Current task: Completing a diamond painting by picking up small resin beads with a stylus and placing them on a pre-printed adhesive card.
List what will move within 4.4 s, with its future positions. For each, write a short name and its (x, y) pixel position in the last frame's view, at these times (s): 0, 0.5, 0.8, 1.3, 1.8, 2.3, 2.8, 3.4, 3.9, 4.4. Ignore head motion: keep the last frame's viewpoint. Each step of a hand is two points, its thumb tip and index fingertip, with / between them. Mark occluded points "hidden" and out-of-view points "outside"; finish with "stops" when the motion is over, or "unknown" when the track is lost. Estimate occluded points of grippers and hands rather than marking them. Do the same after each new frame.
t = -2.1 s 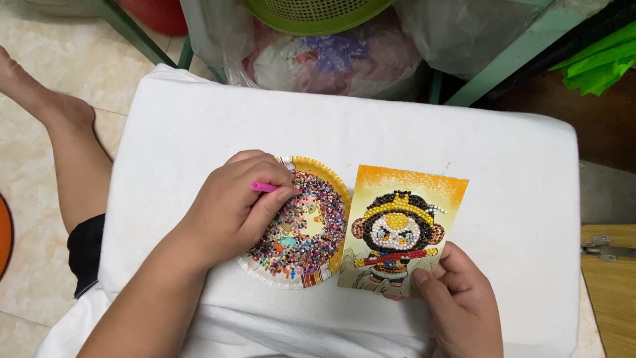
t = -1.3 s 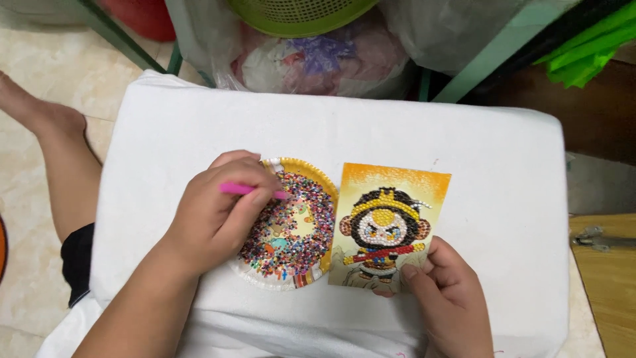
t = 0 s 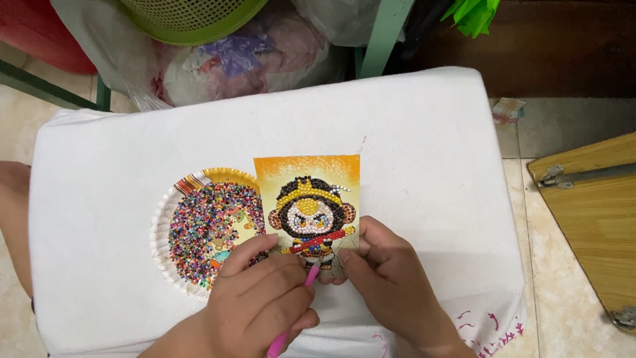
pink stylus pen: (295, 309) (146, 285) (120, 240) (153, 252) (125, 227) (143, 221) (172, 247) (144, 242) (162, 238) (173, 275)
monkey diamond painting card: (310, 218) (313, 217) (315, 216) (322, 214) (327, 215) (328, 213) (328, 216) (330, 216) (330, 217) (323, 216)
left hand: (316, 313)/(311, 296) (137, 286)/(176, 271) (99, 227)/(136, 234) (142, 239)/(177, 248) (123, 215)/(143, 214) (148, 212)/(160, 212) (172, 237)/(192, 255) (145, 231)/(165, 236) (169, 231)/(189, 233) (188, 267)/(206, 259)

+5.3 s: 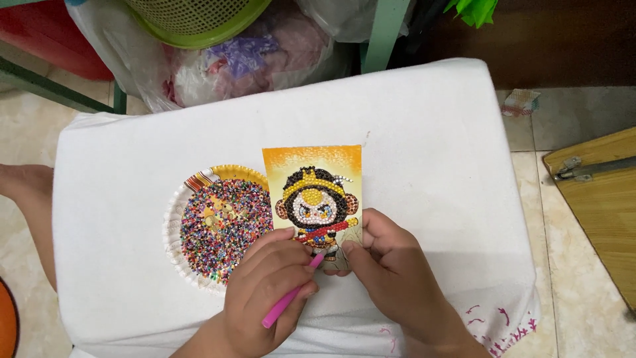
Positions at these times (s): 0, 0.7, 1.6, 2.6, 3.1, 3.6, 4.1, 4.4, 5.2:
pink stylus pen: (293, 290) (85, 229) (178, 234) (143, 225) (164, 218) (166, 219) (166, 218) (163, 218) (142, 229)
monkey diamond painting card: (315, 208) (328, 209) stops
left hand: (308, 288)/(311, 276) (71, 218)/(103, 219) (180, 227)/(202, 233) (145, 215)/(163, 221) (168, 211)/(187, 216) (173, 210)/(187, 218) (171, 210)/(186, 216) (167, 210)/(184, 213) (142, 225)/(159, 217)
right hand: (343, 242)/(327, 230) (351, 243)/(340, 233) stops

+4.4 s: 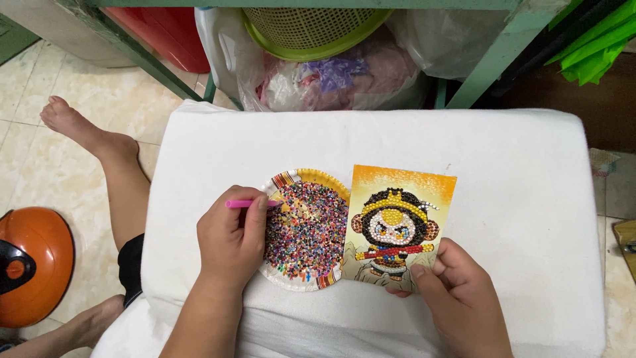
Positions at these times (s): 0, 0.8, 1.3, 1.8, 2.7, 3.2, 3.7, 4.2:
pink stylus pen: (253, 204) (241, 210) (250, 208) (254, 206) (253, 233) (253, 208) stops
left hand: (259, 197)/(270, 203) (243, 206)/(254, 202) (260, 200)/(271, 209) (267, 199)/(269, 207) (265, 226)/(283, 221) (259, 202)/(268, 207) (261, 203)/(270, 210) (261, 202)/(271, 211)

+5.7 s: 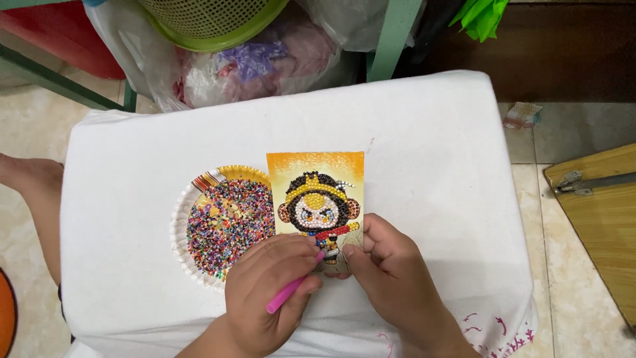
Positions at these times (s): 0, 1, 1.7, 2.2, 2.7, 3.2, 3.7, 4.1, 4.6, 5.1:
pink stylus pen: (295, 282) (143, 245) (142, 228) (145, 227) (158, 227) (169, 229) (177, 228) (171, 256) (288, 296) (292, 292)
monkey diamond painting card: (317, 212) (324, 212) (330, 213) (334, 213) (333, 213) (334, 212) (331, 212) (327, 213) (315, 213) (315, 212)
left hand: (314, 283)/(315, 264) (146, 227)/(177, 244) (143, 222)/(158, 217) (146, 221)/(163, 219) (161, 223)/(172, 218) (174, 221)/(188, 221) (186, 220)/(199, 220) (174, 251)/(194, 239) (301, 297)/(305, 283) (305, 291)/(309, 277)

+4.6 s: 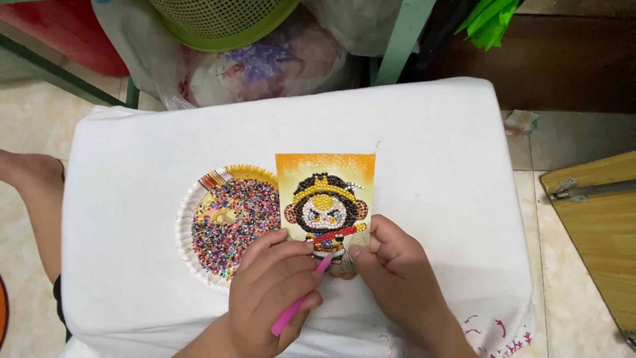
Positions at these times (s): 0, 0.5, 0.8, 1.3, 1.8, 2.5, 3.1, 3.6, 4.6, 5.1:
pink stylus pen: (302, 294) (305, 291) (306, 289) (164, 255) (150, 229) (147, 240) (301, 287) (305, 280) (217, 276) (173, 221)
monkey diamond painting card: (325, 213) (325, 212) (327, 212) (334, 213) (337, 213) (333, 213) (323, 214) (323, 214) (336, 214) (339, 215)
left hand: (315, 296)/(318, 282) (319, 291)/(322, 276) (321, 287)/(324, 275) (176, 244)/(190, 236) (160, 221)/(170, 221) (159, 231)/(167, 226) (317, 285)/(320, 270) (320, 278)/(323, 266) (223, 273)/(231, 282) (182, 215)/(191, 214)

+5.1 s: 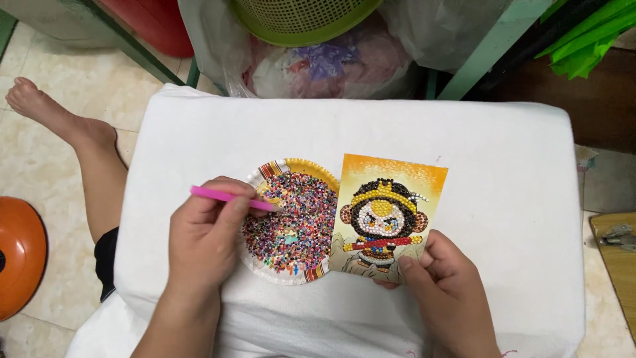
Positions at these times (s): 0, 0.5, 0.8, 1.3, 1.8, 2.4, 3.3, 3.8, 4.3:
pink stylus pen: (236, 199) (256, 203) (259, 203) (253, 203) (348, 299) (359, 288) (276, 240) (223, 215) (236, 233)
left hand: (245, 195)/(252, 195) (269, 201)/(276, 202) (272, 200)/(279, 202) (262, 200)/(271, 203) (366, 305)/(371, 286) (376, 291)/(379, 275) (286, 239)/(302, 233) (234, 209)/(237, 204) (247, 225)/(251, 229)

